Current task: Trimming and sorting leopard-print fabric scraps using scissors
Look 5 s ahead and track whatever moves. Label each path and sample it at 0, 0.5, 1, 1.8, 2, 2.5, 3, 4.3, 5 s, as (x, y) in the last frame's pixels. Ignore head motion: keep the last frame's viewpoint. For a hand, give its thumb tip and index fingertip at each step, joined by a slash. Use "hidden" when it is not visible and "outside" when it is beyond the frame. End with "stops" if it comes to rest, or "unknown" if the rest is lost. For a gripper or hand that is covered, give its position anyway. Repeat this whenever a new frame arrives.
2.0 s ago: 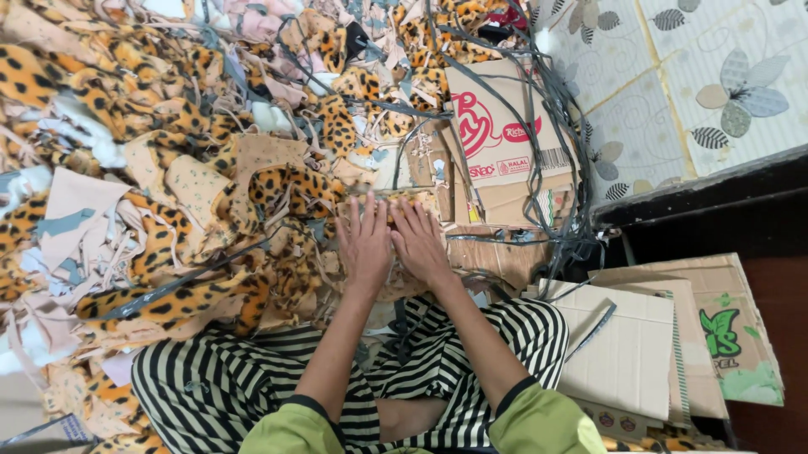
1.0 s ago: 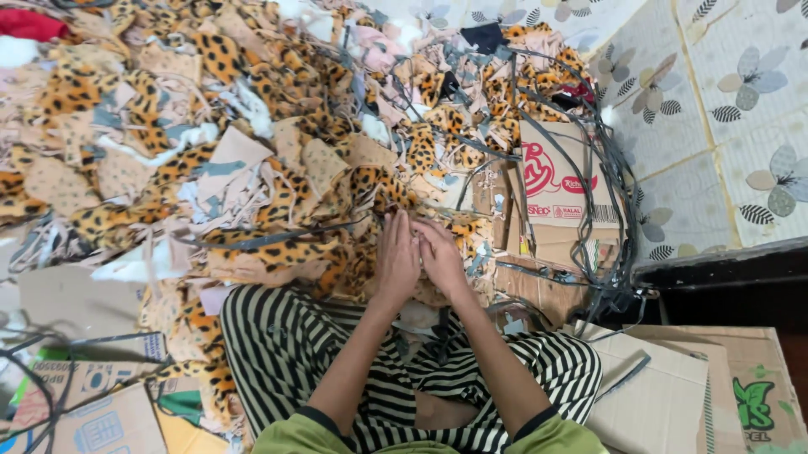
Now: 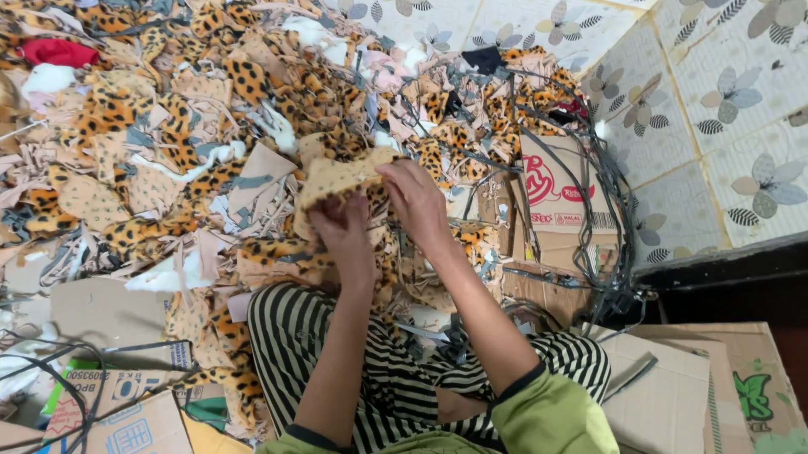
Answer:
leopard-print fabric piece: (343, 178) (482, 248) (505, 287) (476, 312) (453, 274) (443, 274) (445, 257) (435, 270) (435, 254)
left hand: (352, 195)/(333, 195) (446, 242)/(422, 200) (471, 289)/(461, 282) (485, 306)/(492, 273) (444, 285)/(441, 241) (441, 258)/(422, 239) (438, 232)/(430, 216) (429, 273)/(426, 269) (428, 255)/(432, 230)
right hand: (385, 181)/(376, 166) (485, 233)/(486, 228) (530, 267)/(523, 264) (521, 265)/(503, 268) (464, 306)/(452, 298) (439, 298)/(439, 288) (450, 297)/(449, 278) (470, 288)/(446, 299) (444, 336)/(444, 329)

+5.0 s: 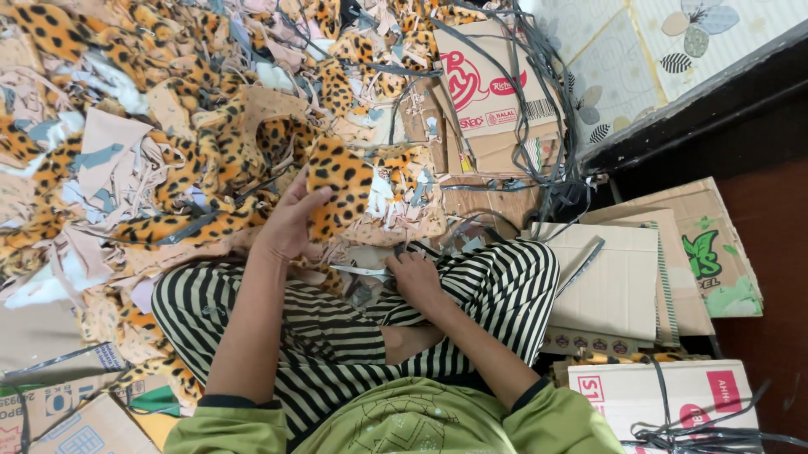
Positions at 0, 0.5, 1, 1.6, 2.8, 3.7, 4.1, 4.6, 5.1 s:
black-handled scissors: (376, 274) (386, 332) (387, 300) (409, 293) (403, 284) (398, 281) (400, 274) stops
leopard-print fabric piece: (338, 189) (307, 234) (305, 226) (350, 248) (368, 240) (368, 239) (363, 229) (361, 234) (362, 247)
left hand: (328, 192)/(330, 163) (288, 227)/(302, 192) (294, 219)/(304, 176) (358, 254)/(361, 227) (368, 266)/(369, 208) (376, 250)/(413, 254) (382, 242)/(389, 253) (388, 250)/(384, 253) (396, 268)/(391, 258)
right hand: (394, 271)/(392, 265) (418, 340)/(398, 329) (402, 325)/(392, 297) (422, 321)/(401, 302) (415, 318)/(398, 295) (399, 308)/(380, 289) (404, 297)/(383, 278) (401, 293)/(386, 286) (407, 284)/(394, 271)

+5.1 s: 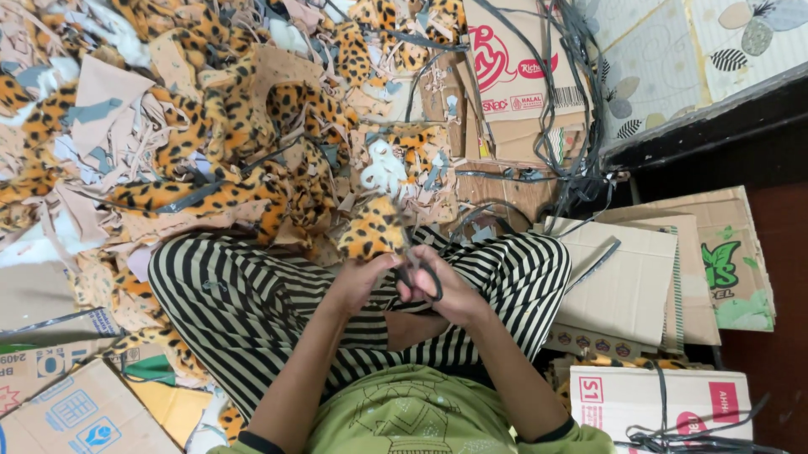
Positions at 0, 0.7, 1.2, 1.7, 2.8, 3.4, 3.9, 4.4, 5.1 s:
black-handled scissors: (410, 259) (410, 266) (410, 257) (409, 258) (423, 252) (381, 273) (368, 279) stops
leopard-print fabric piece: (371, 231) (360, 253) (370, 252) (370, 248) (393, 251) (324, 238) (386, 242) (434, 154) (428, 171)
small leopard-print fabric piece: hidden hidden hidden hidden hidden hidden (315, 246) (371, 219) (398, 173)
left hand: (406, 256)/(400, 244) (373, 271)/(375, 254) (389, 274)/(389, 248) (380, 290)/(382, 256) (411, 251)/(420, 240) (264, 193)/(298, 176) (315, 211)/(343, 207) (356, 193)/(372, 205) (383, 185)/(381, 161)
right hand: (417, 274)/(403, 259) (414, 280)/(414, 267) (429, 265)/(404, 261) (415, 285)/(413, 268) (435, 286)/(416, 259) (391, 292)/(391, 281) (414, 243)/(411, 239) (449, 172)/(452, 159) (438, 176)/(446, 172)

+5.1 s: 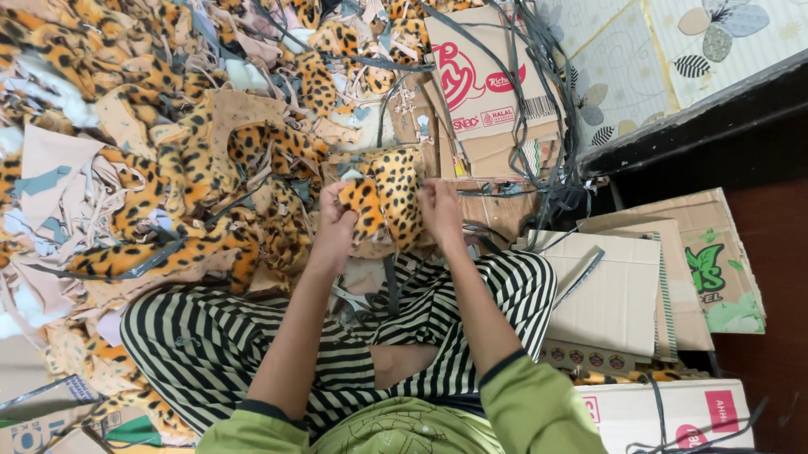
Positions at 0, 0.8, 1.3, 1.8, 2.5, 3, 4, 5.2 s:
small leopard-print fabric piece: (362, 208) (360, 199) (359, 170) (353, 174) stops
leopard-print fabric strip: hidden hidden hidden hidden hidden (298, 246) (262, 260) (295, 248)
left hand: (354, 215)/(350, 190) (354, 203)/(352, 180) (339, 174)/(344, 143) (333, 180)/(320, 153) (348, 240)/(326, 211) (351, 274)/(354, 291) (309, 261)/(313, 264) (221, 255)/(271, 219)
right hand: (414, 195)/(422, 190) (402, 153)/(388, 154) (366, 172)/(374, 153) (345, 194)/(348, 166) (336, 197)/(329, 180) (307, 262)/(306, 250) (251, 250)/(255, 231) (334, 242)/(345, 217)

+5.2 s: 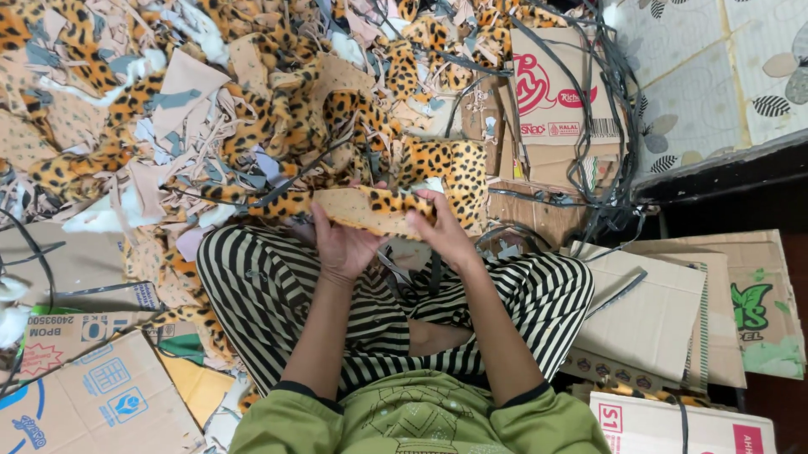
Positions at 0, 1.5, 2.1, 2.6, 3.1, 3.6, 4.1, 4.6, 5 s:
black-handled scissors: (399, 274) (399, 274) (399, 274) (399, 274) (404, 276) (410, 277) (436, 282) (445, 251) (449, 249)
leopard-print fabric strip: (372, 211) (432, 207) (426, 207) (414, 205) (423, 205) (429, 203) (402, 202) (424, 198) (429, 204)
left hand: (311, 202)/(359, 179) (395, 192)/(386, 187) (387, 189)/(397, 165) (374, 188)/(377, 162) (394, 197)/(378, 189) (415, 197)/(410, 186) (402, 199)/(405, 176) (428, 216)/(421, 165) (431, 226)/(431, 169)
right hand: (408, 213)/(418, 194) (478, 214)/(474, 201) (456, 212)/(465, 206) (445, 204)/(456, 199) (417, 293)/(420, 284) (427, 299)/(422, 280) (439, 317)/(422, 292) (441, 280)/(424, 255) (446, 283)/(423, 259)

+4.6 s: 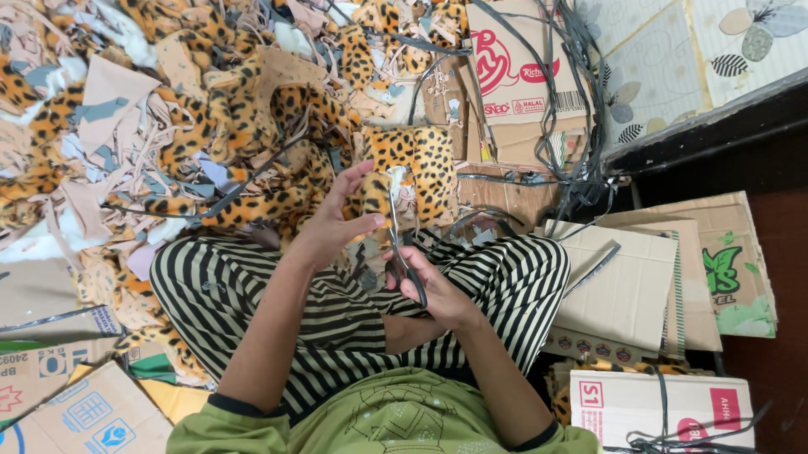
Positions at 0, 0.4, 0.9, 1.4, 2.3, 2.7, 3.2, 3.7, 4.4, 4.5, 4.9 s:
black-handled scissors: (399, 252) (399, 251) (403, 262) (406, 263) (402, 258) (403, 259) (397, 259) (403, 267) stops
leopard-print fabric strip: (375, 198) (380, 203) (383, 222) (390, 220) (375, 212) (376, 219) (367, 219) (375, 222) (385, 238) (388, 240) (387, 250)
left hand: (379, 217)/(369, 163) (383, 227)/(379, 166) (390, 243)/(400, 195) (389, 244)/(403, 192) (389, 229)/(382, 217) (399, 243)/(379, 220) (391, 244)/(376, 222) (394, 241)/(400, 207) (387, 256)/(400, 235) (398, 263)/(401, 240) (400, 281)/(394, 266)
right hand: (400, 281)/(384, 256) (401, 286)/(380, 261) (408, 295)/(384, 269) (406, 294)/(381, 253) (388, 286)/(373, 269) (392, 295)/(374, 269) (385, 303)/(377, 277) (401, 316)/(383, 291) (408, 314)/(386, 285) (423, 310)/(387, 282) (409, 306)/(395, 296)

